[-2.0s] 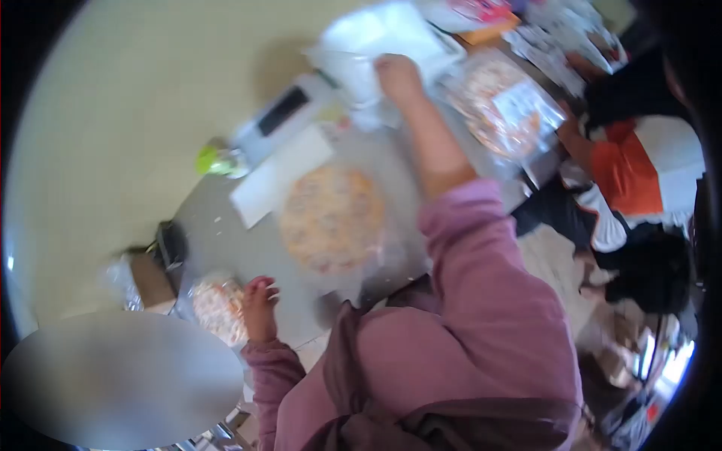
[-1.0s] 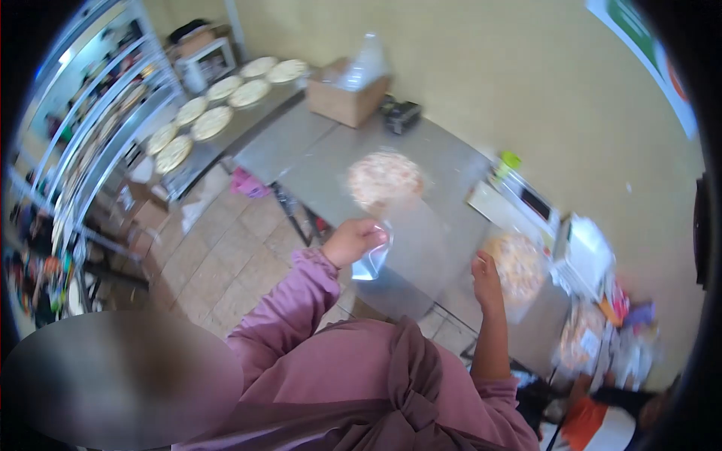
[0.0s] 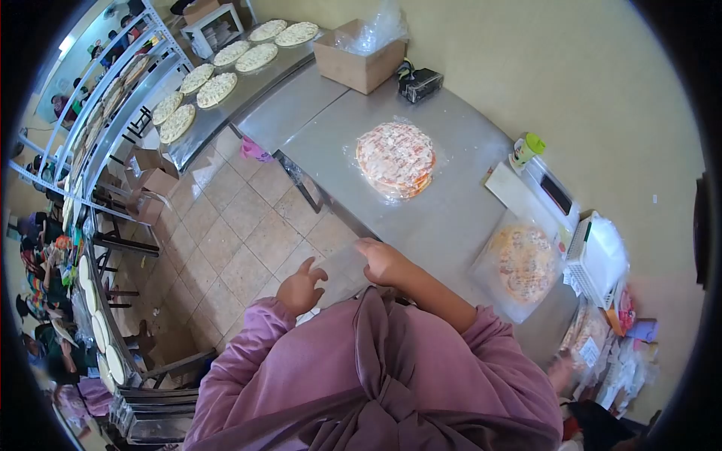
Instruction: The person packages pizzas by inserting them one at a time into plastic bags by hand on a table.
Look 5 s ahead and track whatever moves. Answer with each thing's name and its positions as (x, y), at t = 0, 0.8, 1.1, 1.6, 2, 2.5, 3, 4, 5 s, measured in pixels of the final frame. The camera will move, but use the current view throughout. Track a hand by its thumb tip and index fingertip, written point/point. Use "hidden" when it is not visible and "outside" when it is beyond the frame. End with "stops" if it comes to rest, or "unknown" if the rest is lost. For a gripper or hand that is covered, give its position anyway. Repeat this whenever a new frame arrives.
pizza with red sauce and cheese: (396, 159) (397, 155) (398, 153) (488, 170) (514, 237) (462, 233) (458, 212) (433, 180) (553, 328)
clear plastic bag: (338, 277) (314, 278) (305, 263) (359, 174) (478, 149) (471, 169) (445, 169) (426, 178) (542, 325)
left hand: (315, 289)/(322, 280) (286, 309)/(286, 279) (267, 296)/(269, 263) (253, 205)/(252, 174) (376, 151)/(393, 115) (418, 160)/(444, 148) (405, 181)/(426, 172) (410, 225)/(402, 225) (493, 293)/(498, 291)
right hand: (370, 265)/(357, 246) (416, 168)/(414, 170) (411, 149)/(411, 143) (505, 184)/(490, 161) (531, 241)/(520, 214) (494, 224)/(478, 196) (481, 205)/(462, 183) (444, 191)/(435, 174) (550, 350)/(549, 338)

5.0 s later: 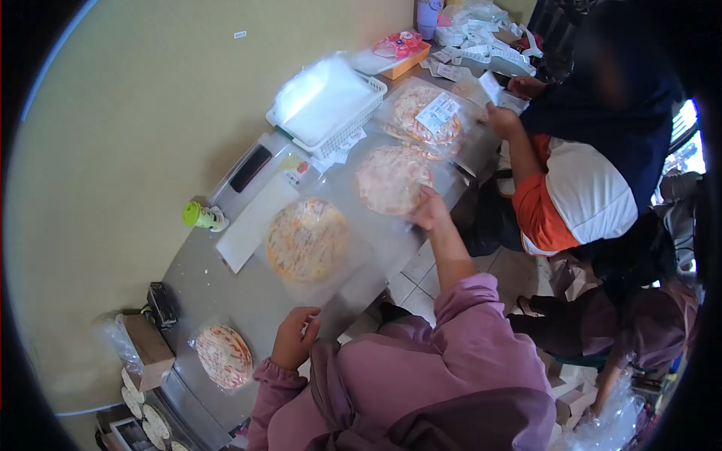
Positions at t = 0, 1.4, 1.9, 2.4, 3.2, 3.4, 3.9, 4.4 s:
pizza with red sauce and cheese: (394, 180) hidden hidden hidden hidden hidden (431, 208) (431, 208)
clear plastic bag: (394, 184) hidden hidden hidden hidden hidden (433, 212) (433, 212)
clear plastic bag: hidden hidden (271, 433) (251, 426) (253, 421) (259, 417) (278, 427) (311, 446)
left hand: (318, 323)/(318, 312) (276, 383)/(265, 374) (274, 448)/(253, 425) (255, 445)/(259, 444) (257, 421)/(259, 426) (248, 422)/(256, 425) (277, 442)/(268, 441) outside
right hand: (420, 184)/(407, 181) (229, 150)/(237, 147) (244, 419)/(246, 413) (214, 394)/(217, 386) (241, 426)/(236, 425) (234, 409)/(233, 412) (262, 418)/(254, 414) (258, 419)/(254, 416)

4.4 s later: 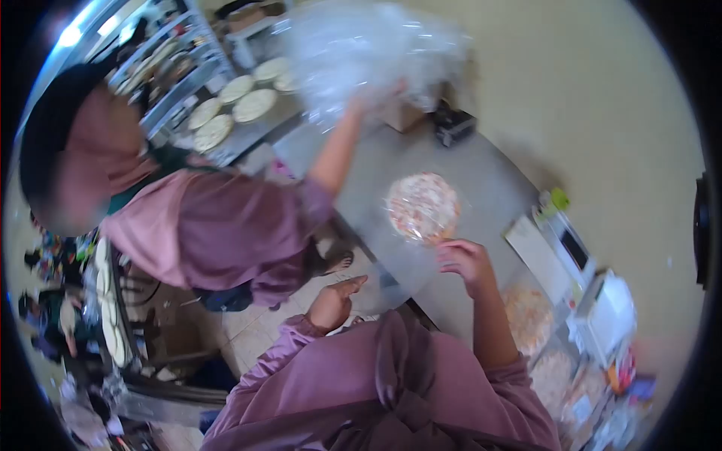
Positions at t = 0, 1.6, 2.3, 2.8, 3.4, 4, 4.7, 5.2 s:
pizza with red sauce and cheese: (422, 206) hidden hidden hidden hidden (452, 246) (433, 235) (568, 285)
clear plastic bag: (381, 289) (349, 297) (452, 218) (465, 209) (449, 217) (438, 230) (432, 232) (566, 287)
left hand: (343, 300)/(365, 277) (301, 296)/(316, 251) (435, 203)/(455, 179) (434, 216)/(468, 212) (434, 248)/(431, 240) (441, 269)/(435, 267) (458, 286)/(467, 285) (466, 277)/(462, 278)

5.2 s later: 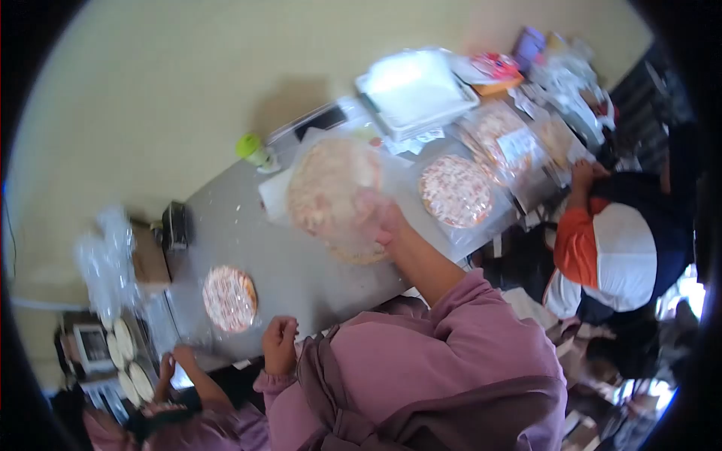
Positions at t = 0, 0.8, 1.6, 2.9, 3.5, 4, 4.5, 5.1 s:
pizza with red sauce and cheese: (336, 189) (444, 181) stops
clear plastic bag: (338, 192) (445, 184) stops
clear plastic bag: hidden hidden (394, 95) (273, 401) (286, 393) (292, 391) (299, 397) (282, 409)
left hand: (294, 324)/(295, 323) (311, 303)/(312, 301) (301, 321)/(299, 316) (276, 399)/(273, 403) (296, 417)/(283, 401) (299, 415)/(285, 400) (305, 405)/(291, 397) (287, 426)/(268, 411)
right hand: (363, 189)/(346, 183) (471, 136)/(492, 117) (379, 117)/(383, 120) (259, 388)/(257, 382) (286, 384)/(270, 370) (263, 280)/(263, 282) (233, 279)/(235, 276) (239, 282)/(230, 273)

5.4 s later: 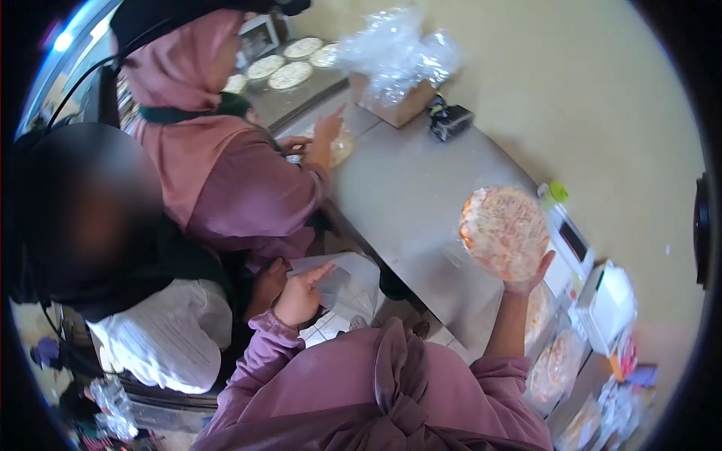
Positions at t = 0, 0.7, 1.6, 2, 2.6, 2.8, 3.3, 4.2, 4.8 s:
pizza with red sauce and cheese: (504, 233) hidden hidden (514, 302) (509, 324) (498, 328) (545, 333) (561, 342) (561, 342)
clear plastic bag: (342, 291) (488, 239) (512, 243) (515, 295) (511, 323) (500, 328) (542, 335) (560, 344) (560, 344)
left hand: (316, 295)/(333, 268) (457, 227)/(480, 203) (482, 268)/(508, 266) (479, 304)/(478, 300) (489, 357)/(487, 352) (482, 368)/(482, 363) (485, 370)/(485, 362) (444, 307)/(443, 306) (435, 309)/(434, 306)

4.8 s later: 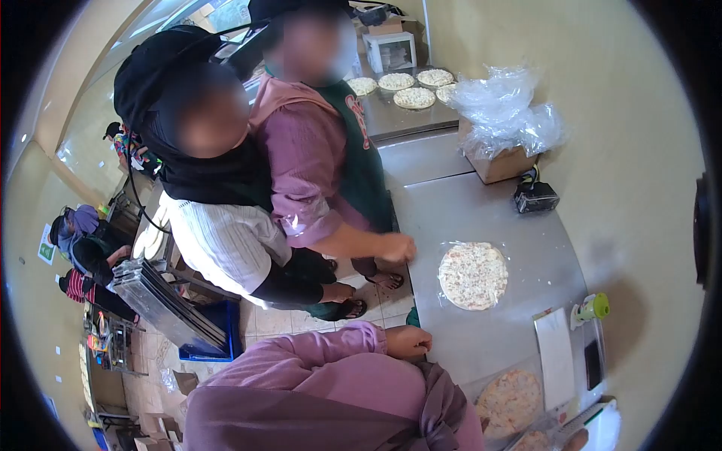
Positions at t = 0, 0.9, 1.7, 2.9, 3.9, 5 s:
clear plastic bag: hidden outside (425, 306) (366, 288) (392, 307) (359, 300)
left hand: (423, 352)/(425, 349) (413, 347)/(417, 344) (384, 297)/(387, 301) (352, 285)/(347, 284) (345, 307)/(368, 298) (326, 304)/(346, 292)
right hand: (599, 419)/(602, 422) (603, 427)/(600, 425) (470, 319)/(460, 327) (380, 303)/(381, 289) (468, 309)/(468, 307) (484, 303)/(487, 297)

